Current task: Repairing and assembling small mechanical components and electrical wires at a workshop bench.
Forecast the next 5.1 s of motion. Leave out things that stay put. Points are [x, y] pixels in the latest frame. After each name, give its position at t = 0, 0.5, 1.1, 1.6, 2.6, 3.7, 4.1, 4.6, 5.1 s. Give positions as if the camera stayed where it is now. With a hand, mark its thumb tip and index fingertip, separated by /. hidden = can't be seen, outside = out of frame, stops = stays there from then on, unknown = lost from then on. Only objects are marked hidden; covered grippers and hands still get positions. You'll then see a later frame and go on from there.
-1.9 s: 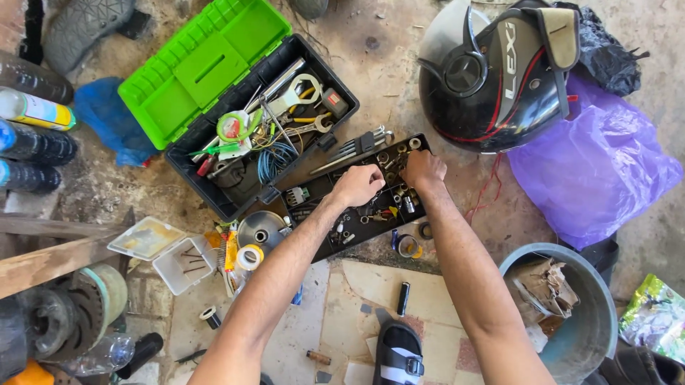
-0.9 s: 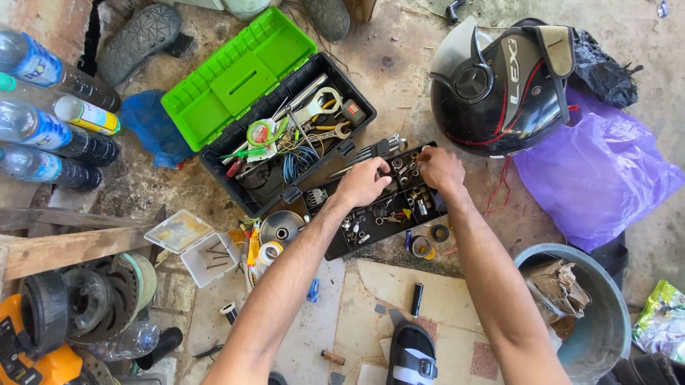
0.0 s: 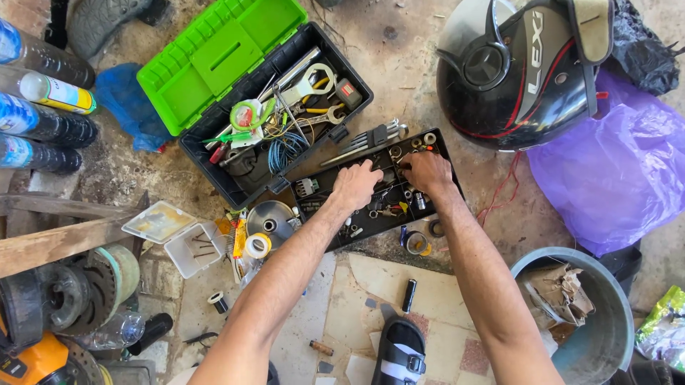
black round plastic housing: hidden hidden hidden hidden hidden [219, 350] [224, 339] [245, 343] [287, 339]
left hand: [366, 193]/[379, 180] [363, 185]/[369, 177] [363, 191]/[385, 180] [363, 185]/[374, 175] [391, 190]/[378, 173] [187, 368]/[171, 356] [200, 329]/[198, 316] [211, 324]/[234, 308] [264, 345]/[259, 318]
right hand: [406, 174]/[403, 162] [414, 162]/[417, 154] [423, 166]/[410, 161] [399, 174]/[404, 169] [392, 174]/[385, 167] [195, 342]/[188, 302] [192, 332]/[193, 301] [219, 354]/[220, 318] [283, 332]/[267, 283]

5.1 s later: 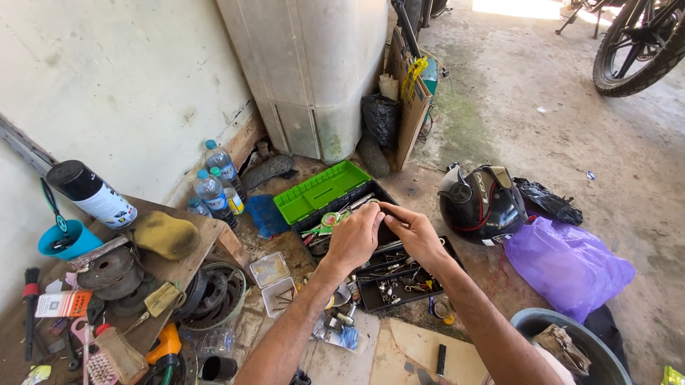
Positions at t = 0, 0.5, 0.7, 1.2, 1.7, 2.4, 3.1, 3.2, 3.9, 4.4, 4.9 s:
black round plastic housing: [385, 227] [392, 229] [395, 231] [398, 207] [384, 218] [371, 211] [372, 212] [374, 212] [378, 203] [374, 206] [376, 208]
left hand: [381, 214]/[375, 215] [390, 211]/[381, 220] [392, 213]/[383, 218] [392, 210]/[387, 207] [380, 206]/[375, 209] [366, 197]/[364, 202] [365, 200]/[363, 189] [366, 197]/[362, 191] [368, 189]/[366, 195] [368, 191]/[368, 194] [372, 192]/[371, 191]
right hand: [385, 219]/[378, 204] [393, 221]/[392, 211] [395, 221]/[393, 210] [405, 200]/[401, 193] [384, 212]/[380, 198] [371, 202]/[373, 190] [374, 193]/[370, 190] [374, 193]/[372, 188] [375, 202]/[375, 182] stops

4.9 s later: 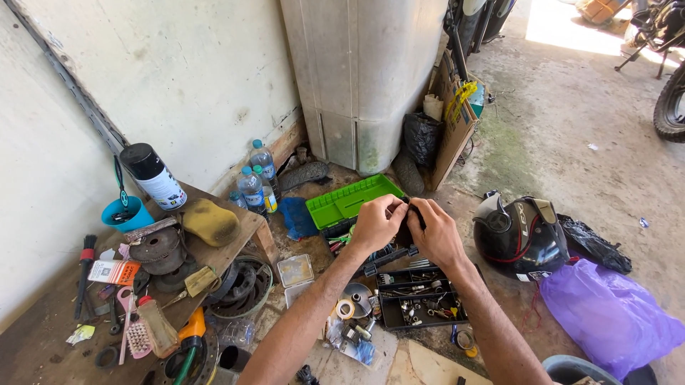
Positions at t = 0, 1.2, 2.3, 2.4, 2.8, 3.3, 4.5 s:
black round plastic housing: [408, 221] [413, 222] [426, 219] [426, 215] [409, 218] [391, 220] [385, 227]
left hand: [406, 206]/[404, 205] [408, 211]/[408, 204] [415, 215]/[414, 209] [415, 215]/[416, 207] [395, 211]/[389, 206] [381, 212]/[374, 209] [368, 210]/[364, 211]
right hand: [411, 213]/[412, 199] [416, 207]/[409, 208] [426, 207]/[428, 199] [426, 206]/[429, 199] [401, 211]/[401, 199] [392, 206]/[390, 198] [380, 214]/[378, 205]

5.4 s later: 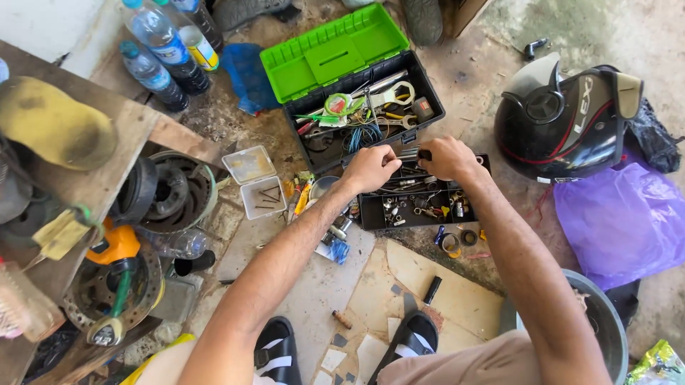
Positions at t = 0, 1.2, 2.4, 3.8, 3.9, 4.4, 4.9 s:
black round plastic housing: [425, 156] [103, 151] outside hidden hidden hidden hidden
left hand: [399, 163]/[392, 164] [46, 165]/[45, 163] outside outside outside outside outside
right hand: [418, 164]/[419, 156] [91, 169]/[93, 158] outside outside outside outside outside

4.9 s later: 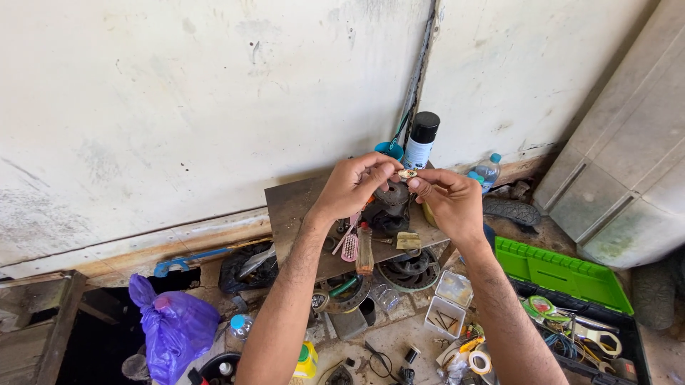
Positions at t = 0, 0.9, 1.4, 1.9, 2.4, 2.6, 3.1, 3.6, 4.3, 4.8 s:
small brass metal component: [407, 174] [416, 171] [414, 172] [423, 172] [419, 174] [418, 172] [426, 172] [421, 172] [428, 176] [429, 174]
left hand: [392, 170]/[399, 168] [408, 179]/[408, 163] [404, 169]/[411, 166] [417, 171]/[417, 165] [412, 169]/[407, 168] [413, 171]/[405, 169] [422, 180]/[419, 170] [412, 173]/[412, 166] [418, 184]/[420, 173] [421, 178]/[424, 168]
right hand: [413, 182]/[412, 174] [423, 179]/[424, 172] [418, 179]/[421, 165] [431, 175]/[428, 167] [428, 179]/[429, 168] [429, 177]/[429, 169] [437, 176]/[436, 169] [436, 174]/[435, 166] [441, 177]/[440, 169] [444, 176]/[442, 169]

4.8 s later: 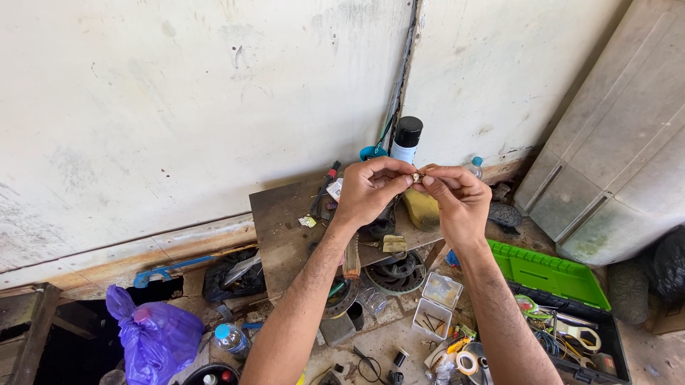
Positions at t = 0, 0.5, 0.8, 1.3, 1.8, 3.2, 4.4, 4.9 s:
right hand: [431, 178]/[429, 172] [430, 177]/[428, 170] [425, 176]/[421, 172] [416, 184]/[415, 176] [416, 186]/[421, 177] [413, 182]/[415, 170] [418, 182]/[423, 173] [415, 183]/[421, 174]

